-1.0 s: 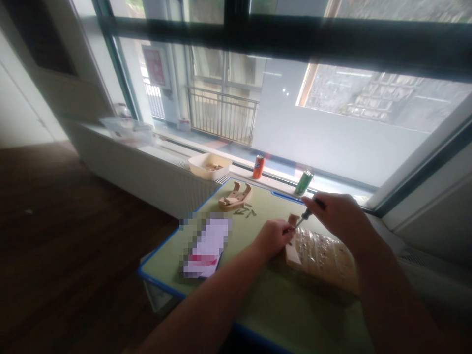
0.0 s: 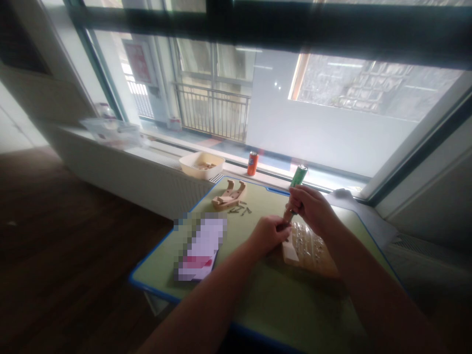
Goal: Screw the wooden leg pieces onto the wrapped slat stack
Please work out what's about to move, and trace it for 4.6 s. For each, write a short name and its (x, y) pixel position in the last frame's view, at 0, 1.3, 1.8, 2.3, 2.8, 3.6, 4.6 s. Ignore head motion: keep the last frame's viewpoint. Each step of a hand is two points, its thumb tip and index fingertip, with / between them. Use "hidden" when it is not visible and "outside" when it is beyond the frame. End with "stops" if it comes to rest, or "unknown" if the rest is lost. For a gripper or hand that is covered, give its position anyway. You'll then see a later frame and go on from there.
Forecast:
black-handled screwdriver: (294, 207) (300, 210) (312, 209) (298, 211) (297, 210) (295, 211) (299, 206)
curved wooden leg piece: (288, 242) (287, 241) (306, 248) (285, 244) stops
left hand: (291, 229)/(289, 230) (289, 227)/(288, 231) (291, 219)/(290, 222) (288, 216)/(284, 217) (288, 224)/(285, 226) stops
right hand: (291, 189)/(301, 200) (292, 214)/(292, 220) (302, 213)/(297, 214) (288, 214)/(285, 214) (289, 214)/(285, 214) (291, 213)/(291, 220) (290, 211)/(287, 206)

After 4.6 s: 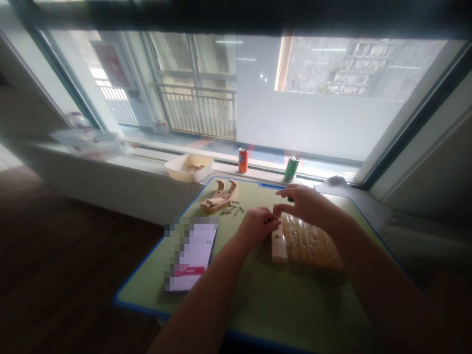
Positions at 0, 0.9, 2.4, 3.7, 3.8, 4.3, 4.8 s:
black-handled screwdriver: (290, 200) (285, 196) (277, 198) stops
right hand: (281, 207)/(278, 201) (279, 183)/(280, 184) (270, 181)/(279, 193) stops

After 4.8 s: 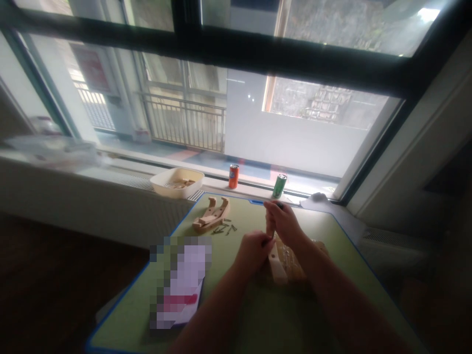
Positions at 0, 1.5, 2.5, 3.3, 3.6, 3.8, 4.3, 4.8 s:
black-handled screwdriver: (274, 221) (275, 223) (278, 222) (280, 218) (281, 218) (283, 220) (284, 223) (286, 222)
left hand: (272, 241)/(271, 246) (276, 235)/(275, 239) (269, 237)/(275, 236) (281, 230)/(281, 221) (280, 228)/(281, 222) (281, 229)/(284, 223) (283, 231)/(284, 228) (279, 241)/(276, 240)
right hand: (267, 204)/(274, 215) (276, 215)/(268, 205) (281, 212)/(272, 203) (286, 209)/(274, 200) (284, 209)/(275, 205) (284, 212)/(277, 205) (282, 218)/(293, 217) (284, 217)/(280, 206)

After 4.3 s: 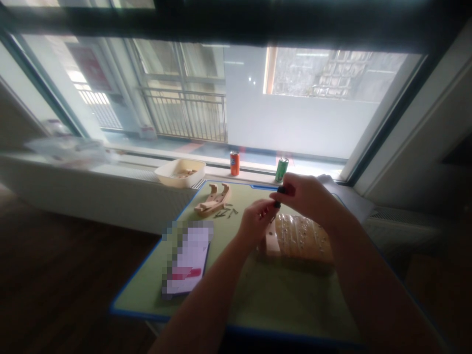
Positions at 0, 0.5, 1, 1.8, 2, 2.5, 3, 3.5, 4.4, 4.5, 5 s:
black-handled screwdriver: (278, 202) (279, 201) (287, 204) (287, 200) (282, 201) (286, 200) (285, 200) (286, 201) (297, 186) (297, 181) (282, 198)
left hand: (278, 210)/(279, 207) (275, 221)/(273, 220) (272, 219)/(273, 221) (273, 219)/(274, 222) (272, 218)/(274, 221) (273, 218)/(275, 221) (274, 219)/(276, 220) (274, 219)/(276, 219) (274, 223)/(276, 221) (271, 221)/(275, 220) (270, 223)/(274, 222)
right hand: (274, 197)/(286, 196) (277, 195)/(273, 186) (292, 196)/(290, 188) (282, 187)/(300, 196) (280, 199)/(287, 193) (275, 189)/(300, 204) (278, 193)/(298, 202) (289, 198)/(303, 204) (305, 178)/(305, 175) (306, 166)/(305, 167) (282, 192)/(282, 189)

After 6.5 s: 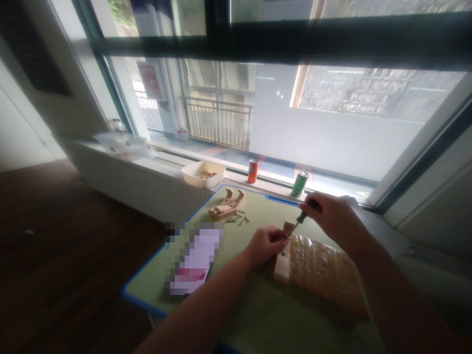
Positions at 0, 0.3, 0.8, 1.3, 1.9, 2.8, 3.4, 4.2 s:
left hand: (288, 242)/(289, 239) (288, 241)/(289, 240) (288, 241)/(290, 237) (288, 241)/(290, 240) (294, 232)/(290, 225) (297, 227)/(290, 216) (298, 222)/(296, 222) (295, 229)/(291, 221)
right hand: (302, 206)/(307, 209) (305, 209)/(294, 192) (299, 209)/(296, 208) (313, 212)/(303, 198) (299, 212)/(306, 213) (300, 211)/(294, 202) (306, 213)/(292, 196) (297, 211)/(292, 196)

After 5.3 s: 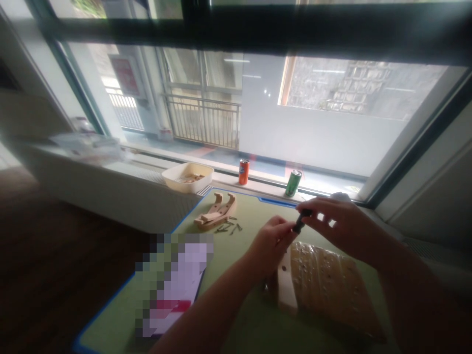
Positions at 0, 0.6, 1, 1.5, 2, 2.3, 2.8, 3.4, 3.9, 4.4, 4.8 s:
left hand: (298, 233)/(302, 234) (305, 243)/(303, 236) (299, 234)/(302, 227) (299, 234)/(302, 230) (299, 236)/(301, 229) (294, 233)/(300, 231) (300, 240)/(297, 227) (301, 240)/(299, 227) (296, 234)/(302, 228) (301, 242)/(303, 233) (301, 242)/(297, 229)
right hand: (310, 218)/(299, 209) (303, 224)/(315, 227) (308, 216)/(303, 210) (302, 219)/(303, 214) (298, 218)/(303, 217) (312, 216)/(299, 203) (302, 220)/(316, 223) (302, 223)/(301, 217) (313, 222)/(298, 211) (304, 227)/(300, 214) (303, 220)/(299, 212)

